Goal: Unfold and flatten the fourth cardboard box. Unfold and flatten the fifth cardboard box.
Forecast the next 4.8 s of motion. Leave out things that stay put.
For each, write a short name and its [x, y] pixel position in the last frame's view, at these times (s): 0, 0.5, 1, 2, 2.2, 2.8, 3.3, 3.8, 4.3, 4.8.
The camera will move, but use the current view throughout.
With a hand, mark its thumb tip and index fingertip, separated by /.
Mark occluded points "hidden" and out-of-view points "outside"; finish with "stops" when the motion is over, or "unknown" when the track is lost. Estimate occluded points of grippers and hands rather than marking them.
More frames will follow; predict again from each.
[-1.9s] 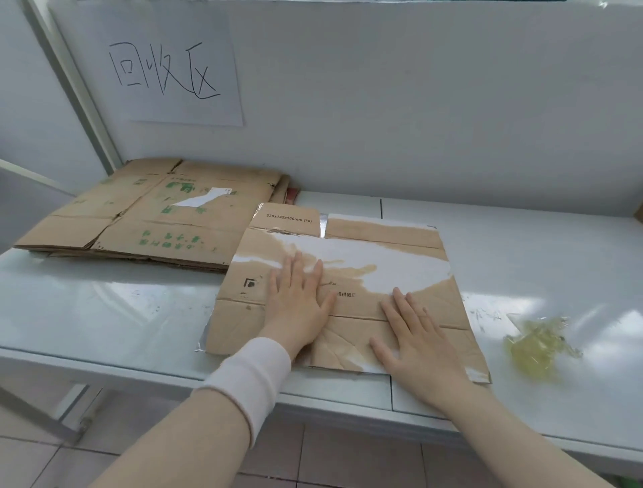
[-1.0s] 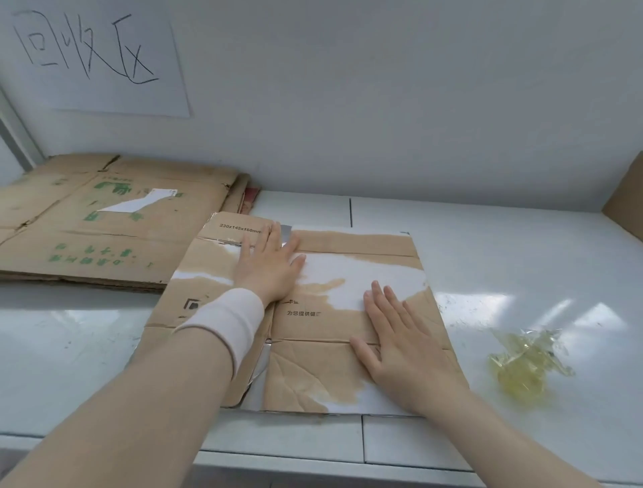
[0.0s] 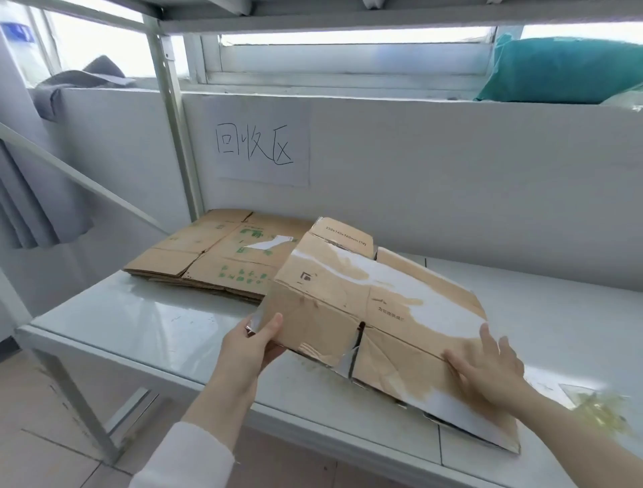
large flattened cardboard box with white patches: [380, 317] [258, 226] [253, 238] hidden hidden hidden [254, 238] stops
small ribbed brown cardboard box: hidden hidden hidden outside outside outside [490, 310] [445, 357] [443, 360] [440, 362]
strip of clear packing tape: hidden hidden hidden hidden hidden hidden [528, 363] [467, 383] [462, 386] [460, 388]
left hand: [280, 317]/[281, 313] [180, 246]/[180, 238] [188, 233]/[177, 243] outside outside outside [508, 272]/[481, 230] [447, 320]/[460, 281] [418, 309]/[440, 289] [418, 315]/[435, 289]
right hand: [439, 342]/[480, 322] [337, 276]/[334, 283] [301, 267]/[306, 279] outside outside outside [581, 311]/[559, 292] [489, 343]/[503, 343] [445, 334]/[449, 324] [435, 323]/[450, 330]

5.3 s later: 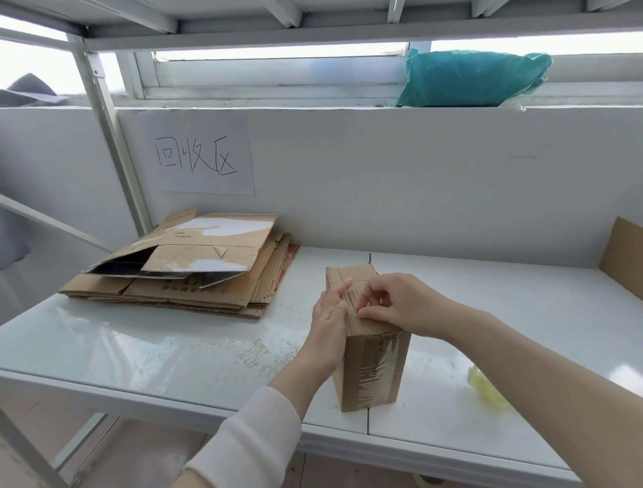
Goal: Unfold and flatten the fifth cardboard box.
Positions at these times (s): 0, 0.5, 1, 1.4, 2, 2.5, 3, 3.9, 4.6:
small ribbed brown cardboard box: [368, 342] [368, 341] [368, 341] [366, 341] [372, 341] [369, 339] [359, 342] [378, 329] [366, 286]
strip of clear packing tape: [375, 362] [375, 363] [376, 361] [374, 359] [394, 364] [385, 373] [393, 394] [456, 300] [462, 230]
left hand: [339, 300]/[354, 274] [340, 298]/[356, 272] [342, 300]/[357, 273] [341, 299]/[356, 276] [382, 308]/[391, 297] [402, 333]/[384, 294] [386, 348]/[406, 307] [412, 421]/[400, 311] [381, 328]/[366, 253]
right hand: [353, 310]/[358, 309] [352, 305]/[370, 316] [355, 309]/[360, 309] [363, 302]/[374, 309] [409, 367]/[406, 373] [398, 386]/[384, 379] [413, 405]/[429, 405] [454, 269]/[466, 269] [491, 184]/[505, 176]

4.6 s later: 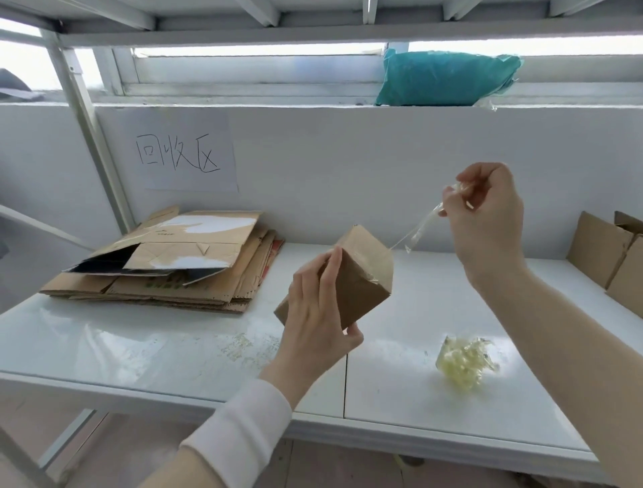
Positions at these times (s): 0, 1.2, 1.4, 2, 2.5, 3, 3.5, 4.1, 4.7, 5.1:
small ribbed brown cardboard box: [342, 280] [357, 272] [375, 279] [386, 305] [370, 300] [328, 296] [330, 360] [321, 367] [316, 363] [246, 289]
strip of clear packing tape: [422, 226] [468, 354] [465, 354] hidden hidden hidden hidden hidden hidden hidden
left hand: [353, 319]/[338, 248] [359, 313]/[326, 235] [373, 321]/[343, 239] [388, 313]/[351, 240] [334, 260]/[358, 208] [273, 208]/[281, 232] [306, 338]/[302, 308] [311, 322]/[306, 302] [282, 352]/[271, 330] [198, 287]/[189, 265]
right hand: [449, 183]/[457, 176] [476, 352]/[470, 338] [473, 350]/[480, 329] [410, 291]/[389, 312] [402, 270]/[410, 220] [387, 305]/[415, 297] [361, 350]/[381, 325] [343, 377]/[357, 343] [350, 389]/[366, 349] [302, 315]/[316, 285]

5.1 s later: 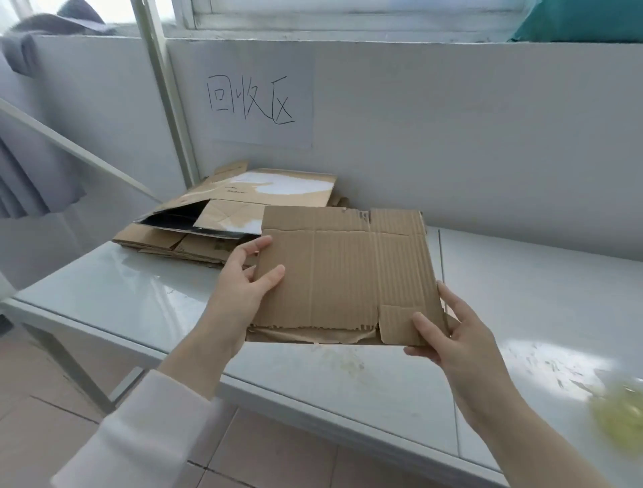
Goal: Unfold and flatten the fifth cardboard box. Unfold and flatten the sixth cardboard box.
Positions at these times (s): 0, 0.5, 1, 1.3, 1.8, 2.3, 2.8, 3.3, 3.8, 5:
small ribbed brown cardboard box: [344, 275] [260, 183] [263, 214] [262, 189] hidden hidden hidden [259, 193] stops
small plain brown cardboard box: hidden hidden hidden hidden hidden hidden hidden [606, 337] [454, 340] [458, 342]
strip of clear packing tape: hidden hidden hidden hidden hidden hidden hidden [623, 406] [460, 395] [474, 395]
left hand: [284, 264]/[275, 235] [218, 182]/[217, 181] [247, 223]/[238, 217] [274, 189]/[274, 185] outside outside outside [570, 278]/[565, 232] [422, 268]/[432, 241] [457, 280]/[485, 280]
right hand: [413, 317]/[429, 278] [269, 195]/[286, 202] [280, 234]/[288, 221] [341, 206]/[346, 192] outside outside outside outside [490, 303]/[477, 269] [489, 390]/[497, 410]

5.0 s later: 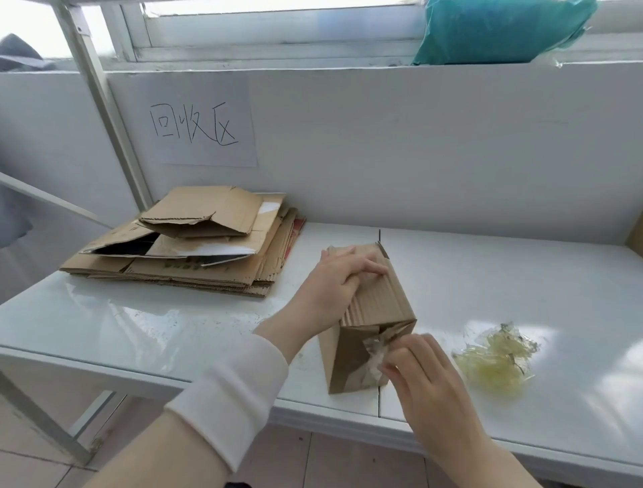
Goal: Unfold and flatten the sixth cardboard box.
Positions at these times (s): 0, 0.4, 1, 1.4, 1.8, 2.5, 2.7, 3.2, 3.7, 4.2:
small plain brown cardboard box: [365, 317] [358, 321] [332, 291] [287, 277] [314, 281] [345, 239] [371, 246] [383, 265] [397, 281] [402, 291]
strip of clear packing tape: [374, 357] [368, 360] [426, 353] [388, 298] [454, 274] [541, 323] [520, 334] [555, 315] [508, 363] [528, 366]
left hand: [361, 266]/[385, 264] [393, 308]/[386, 265] [333, 259]/[325, 216] [312, 338]/[325, 268] [346, 322]/[353, 243] [368, 248]/[315, 175] [398, 255]/[339, 179] [409, 272]/[364, 195] [424, 289]/[380, 210] [435, 298]/[389, 219]
right hand: [386, 352]/[389, 365] [377, 359]/[376, 373] [473, 368]/[492, 373] [430, 316]/[423, 318] [496, 279]/[494, 275] [544, 321]/[545, 312] [514, 357]/[501, 353] [517, 341]/[504, 318] [492, 379]/[471, 365] [530, 371]/[527, 358]

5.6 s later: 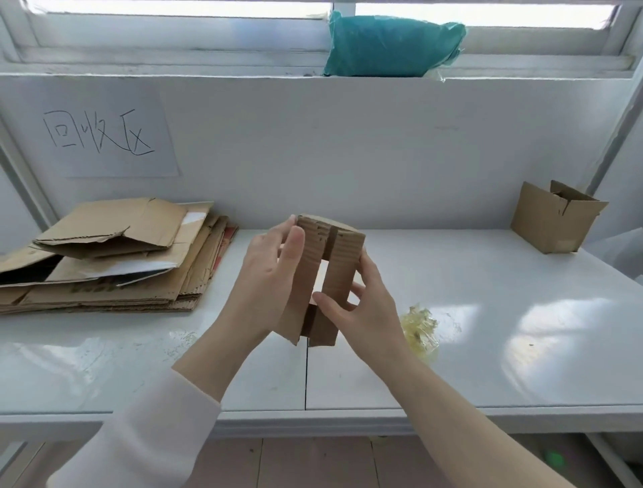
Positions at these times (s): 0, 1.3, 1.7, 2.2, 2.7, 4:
small plain brown cardboard box: [321, 280] [296, 279] [267, 288] [269, 369] [266, 364] [101, 202]
left hand: [303, 226]/[317, 218] [244, 207]/[248, 210] [220, 222]/[212, 210] [254, 326]/[238, 302] [252, 324]/[242, 298] [30, 194]/[13, 185]
right hand: [315, 294]/[337, 240] [320, 322]/[320, 277] [324, 275]/[349, 270] [306, 328]/[326, 302] [276, 355]/[301, 346] [123, 210]/[141, 192]

